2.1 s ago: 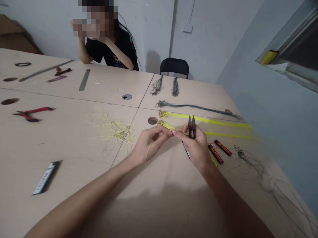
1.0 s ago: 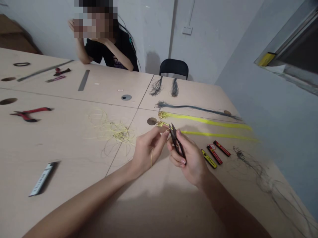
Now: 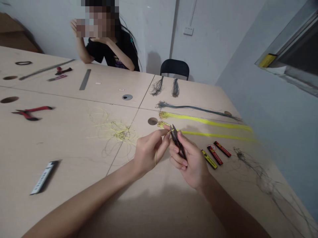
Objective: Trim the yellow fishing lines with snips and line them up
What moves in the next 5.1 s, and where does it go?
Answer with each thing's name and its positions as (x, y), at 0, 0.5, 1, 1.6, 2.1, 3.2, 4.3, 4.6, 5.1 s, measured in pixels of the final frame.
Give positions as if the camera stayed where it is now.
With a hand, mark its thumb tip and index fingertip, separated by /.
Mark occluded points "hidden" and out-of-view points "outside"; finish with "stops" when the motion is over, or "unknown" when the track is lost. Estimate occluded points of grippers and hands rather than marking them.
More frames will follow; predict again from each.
black thread snips: (178, 141) (178, 141) (182, 130) (183, 131) (227, 120) hidden (236, 115) (148, 178) (142, 186)
yellow fishing line: (169, 132) (170, 132) (171, 133) (174, 131) (189, 123) (208, 134) hidden hidden hidden
left hand: (168, 136)/(170, 137) (168, 137)/(170, 137) (172, 133)/(167, 140) (172, 136)/(167, 140) (161, 130)/(158, 132) (161, 123)/(158, 123) (118, 106)/(118, 108) (121, 127)/(121, 128) (126, 132)/(128, 133)
right hand: (177, 130)/(170, 140) (177, 129)/(169, 135) (172, 131)/(174, 133) (175, 128)/(178, 131) (222, 112)/(230, 113) unknown

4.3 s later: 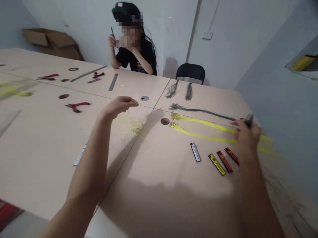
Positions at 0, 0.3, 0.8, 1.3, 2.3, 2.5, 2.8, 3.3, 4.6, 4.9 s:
black thread snips: (249, 122) (157, 170) (151, 175) (151, 175) (171, 144) (170, 143) (174, 142) (178, 138) (196, 128) (198, 128)
yellow fishing line: hidden hidden hidden hidden (155, 136) (159, 141) (162, 141) (165, 139) (182, 129) (181, 126)
left hand: (138, 105)/(138, 107) (139, 123)/(138, 124) (142, 128)/(143, 129) (143, 128)/(145, 128) (151, 139)/(152, 139) (157, 143)/(157, 144) (161, 142)/(159, 142) (165, 140)/(162, 140) (178, 128)/(177, 132) (179, 124)/(177, 129)
right hand: (233, 121)/(237, 123) (144, 167)/(150, 171) (140, 178)/(144, 180) (141, 178)/(145, 180) (160, 144)/(164, 146) (159, 144)/(165, 145) (162, 143)/(169, 145) (167, 139)/(172, 140) (183, 130)/(190, 129) (184, 128)/(192, 129)

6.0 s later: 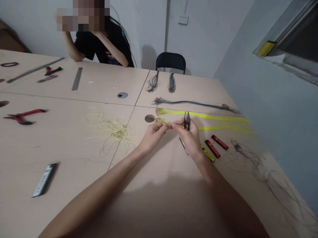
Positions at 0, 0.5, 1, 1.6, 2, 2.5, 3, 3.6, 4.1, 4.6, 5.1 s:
black thread snips: (187, 121) (185, 122) (185, 122) (185, 121) (181, 124) (175, 130) stops
left hand: (169, 126)/(169, 131) (171, 124)/(166, 134) (170, 124)/(166, 132) (169, 125)/(166, 133) (167, 124)/(166, 131) (168, 122)/(161, 131) (168, 122)/(161, 131) (168, 122)/(166, 130) stops
right hand: (173, 124)/(182, 123) (172, 125)/(180, 124) (172, 125)/(180, 125) (171, 125)/(180, 125) (181, 115)/(172, 121) (173, 121)/(164, 122) (172, 122)/(163, 123) (174, 120)/(166, 121) (171, 122)/(166, 127) (170, 123)/(163, 124) (172, 121)/(166, 125)

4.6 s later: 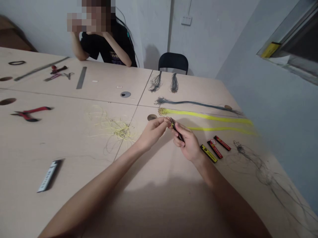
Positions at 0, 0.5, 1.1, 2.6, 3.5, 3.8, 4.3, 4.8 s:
black thread snips: (177, 131) (178, 131) (177, 131) (182, 125) (180, 124) (179, 125) (183, 124) (183, 125)
left hand: (171, 121)/(170, 129) (170, 121)/(169, 129) (170, 122)/(169, 130) (172, 123)/(168, 130) (171, 124)/(168, 131) (172, 125)/(168, 132) (168, 123)/(164, 130) (162, 117)/(160, 123)
right hand: (174, 122)/(167, 124) (175, 121)/(169, 124) (174, 121)/(175, 131) (173, 123)/(174, 125) (176, 126)/(180, 130) (174, 128)/(178, 131) (171, 127)/(177, 128) (178, 131)/(179, 127)

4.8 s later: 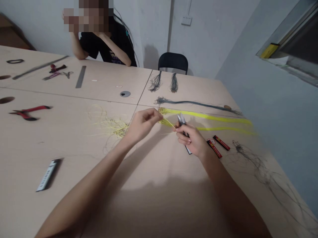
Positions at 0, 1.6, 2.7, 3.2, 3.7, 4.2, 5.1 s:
black thread snips: (183, 124) (268, 135) (147, 169) stops
yellow fishing line: (169, 124) (207, 129) hidden hidden hidden hidden hidden
left hand: (162, 116)/(160, 122) (163, 118)/(158, 122) (108, 113)/(107, 115) (126, 125)/(127, 125) (124, 126)/(125, 128) (124, 126)/(126, 127) (125, 118)/(125, 120)
right hand: (177, 130)/(179, 126) (254, 129)/(261, 131) (139, 177)/(139, 175) stops

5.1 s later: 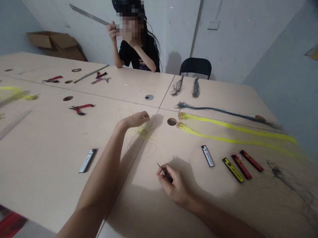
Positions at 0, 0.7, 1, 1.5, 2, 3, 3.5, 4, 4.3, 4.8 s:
black thread snips: (166, 173) (169, 157) (163, 120) (160, 119) (165, 115) outside (251, 121) (216, 125) (213, 142) (209, 144)
yellow fishing line: (148, 120) (150, 120) (153, 122) (153, 122) (154, 119) (221, 105) (230, 111) (197, 128) (197, 139) (198, 141)
left hand: (149, 119)/(148, 121) (150, 120)/(152, 117) (152, 121)/(154, 116) (151, 120)/(153, 116) (149, 125)/(151, 125) (144, 122)/(146, 123) (141, 122)/(142, 123) (193, 126)/(192, 129) (190, 137)/(191, 140) (198, 142)/(194, 144)
right hand: (158, 178)/(158, 177) (161, 158)/(162, 159) (155, 124)/(159, 125) (152, 123)/(157, 122) (156, 117)/(160, 118) (293, 97)/outside unknown

